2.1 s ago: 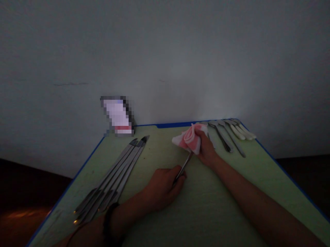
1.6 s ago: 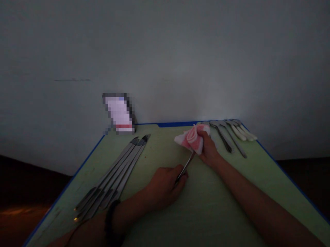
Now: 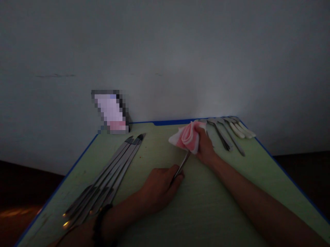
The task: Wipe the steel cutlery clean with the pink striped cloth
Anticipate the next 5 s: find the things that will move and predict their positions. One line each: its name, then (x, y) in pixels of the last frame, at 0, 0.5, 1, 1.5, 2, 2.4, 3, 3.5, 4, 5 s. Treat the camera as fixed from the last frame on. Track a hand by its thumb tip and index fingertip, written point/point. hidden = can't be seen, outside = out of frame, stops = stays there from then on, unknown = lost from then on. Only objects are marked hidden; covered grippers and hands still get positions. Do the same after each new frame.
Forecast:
pink and white striped cloth: (187, 137) (188, 137) (187, 137) (187, 137) (184, 133) (181, 129) (187, 131) stops
steel table knife: (186, 158) (186, 158) (185, 159) (185, 157) (184, 155) (180, 151) (184, 155) (184, 153) (185, 153) (183, 155)
left hand: (182, 176)/(181, 181) (182, 178)/(183, 180) (181, 174)/(180, 180) (182, 171)/(178, 182) (180, 167)/(183, 175) (178, 163)/(182, 170) (181, 170)/(182, 177) stops

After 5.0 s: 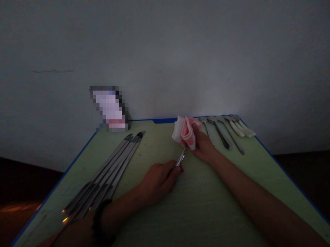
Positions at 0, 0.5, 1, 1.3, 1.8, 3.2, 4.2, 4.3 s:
right hand: (193, 124)/(185, 126) (192, 125)/(184, 132) (194, 123)/(184, 126) (194, 123)/(184, 125) (194, 122)/(183, 126) (194, 123)/(184, 127) (204, 120)/(190, 121) (203, 120)/(189, 121)

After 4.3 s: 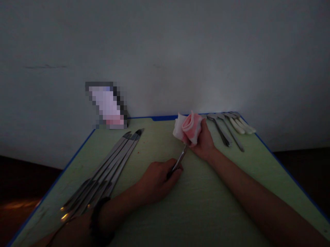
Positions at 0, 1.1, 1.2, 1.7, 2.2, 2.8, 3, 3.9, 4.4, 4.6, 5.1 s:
pink and white striped cloth: (188, 128) (185, 129) (185, 129) (185, 130) (185, 131) (184, 131) (184, 131) (184, 131) (184, 130) (186, 130) (197, 128)
left hand: (180, 171)/(181, 173) (179, 171)/(181, 172) (179, 171)/(181, 172) (179, 171)/(181, 172) (179, 171)/(181, 172) (180, 171)/(181, 172) (180, 171)/(181, 172) (179, 172)/(182, 172) (180, 172)/(181, 172) (178, 162)/(181, 170) (180, 171)/(181, 174)
right hand: (203, 117)/(188, 118) (200, 118)/(187, 119) (200, 118)/(187, 119) (199, 118)/(186, 119) (199, 118)/(184, 119) (199, 118)/(184, 120) (199, 118)/(184, 120) (198, 118)/(184, 120) (199, 118)/(184, 120) (198, 119)/(185, 122) (201, 120)/(191, 124)

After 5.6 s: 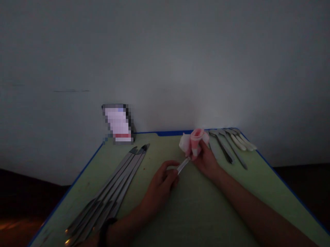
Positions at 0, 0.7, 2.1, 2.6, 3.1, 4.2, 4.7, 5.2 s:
pink and white striped cloth: (194, 142) hidden hidden hidden (213, 139) (215, 132) (229, 140) (230, 169)
steel table knife: (186, 162) (182, 162) (195, 164) (187, 171) (204, 163) (206, 160) (197, 173) (206, 158)
left hand: (178, 170)/(180, 166) (181, 177)/(184, 165) (181, 179)/(187, 169) (180, 173)/(184, 180) (188, 188)/(194, 194) (190, 197)/(186, 212) (186, 181)/(186, 198) (197, 160)/(191, 173)

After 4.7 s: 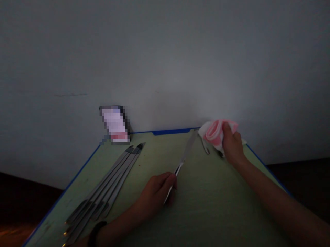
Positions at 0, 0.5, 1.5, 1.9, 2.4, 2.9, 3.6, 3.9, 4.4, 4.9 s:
pink and white striped cloth: (217, 134) (217, 161) (224, 154) (223, 155) (214, 156) (169, 154) (165, 161) (164, 161) (165, 162) (175, 147)
steel table knife: (182, 163) (194, 151) (201, 150) (203, 150) (196, 152) stops
steel table knife: hidden hidden hidden hidden hidden hidden hidden hidden (125, 172) (157, 164)
left hand: (176, 174)/(176, 190) (188, 156)/(184, 168) (199, 152)/(196, 142) (202, 153)/(198, 141) (191, 156)/(189, 144) (128, 164)/(130, 155) (119, 172)/(118, 167) (110, 169)/(110, 170) (133, 169)/(130, 165) (149, 175)/(147, 176)
right hand: (224, 124)/(218, 136) (224, 149)/(223, 163) (233, 143)/(228, 155) (230, 145)/(229, 158) (221, 142)/(216, 152) (175, 143)/(172, 151) (168, 149)/(173, 162) (168, 150)/(173, 162) (167, 150)/(171, 163) (183, 143)/(179, 138)

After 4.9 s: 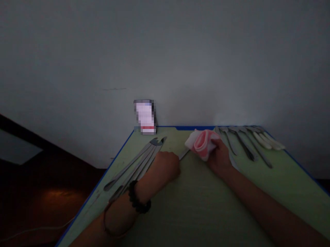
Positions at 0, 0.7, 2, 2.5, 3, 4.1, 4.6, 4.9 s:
pink and white striped cloth: (202, 143) (203, 138) (204, 144) (204, 141) (201, 145) (194, 140) (209, 137) (202, 140)
steel table knife: (181, 157) (170, 140) (199, 153) (190, 158) (194, 159) (195, 159) (204, 158) (200, 158)
left hand: (175, 165)/(172, 167) (174, 137)/(173, 142) (198, 167)/(197, 176) (193, 161)/(194, 169) (194, 165)/(197, 171) (197, 169)/(199, 160) (202, 173)/(210, 170) (199, 170)/(205, 166)
right hand: (211, 139)/(206, 134) (211, 135)/(205, 131) (212, 138)/(204, 138) (214, 134)/(207, 135) (209, 140)/(208, 148) (204, 142)/(201, 141) (212, 132)/(207, 132) (209, 135)/(203, 135)

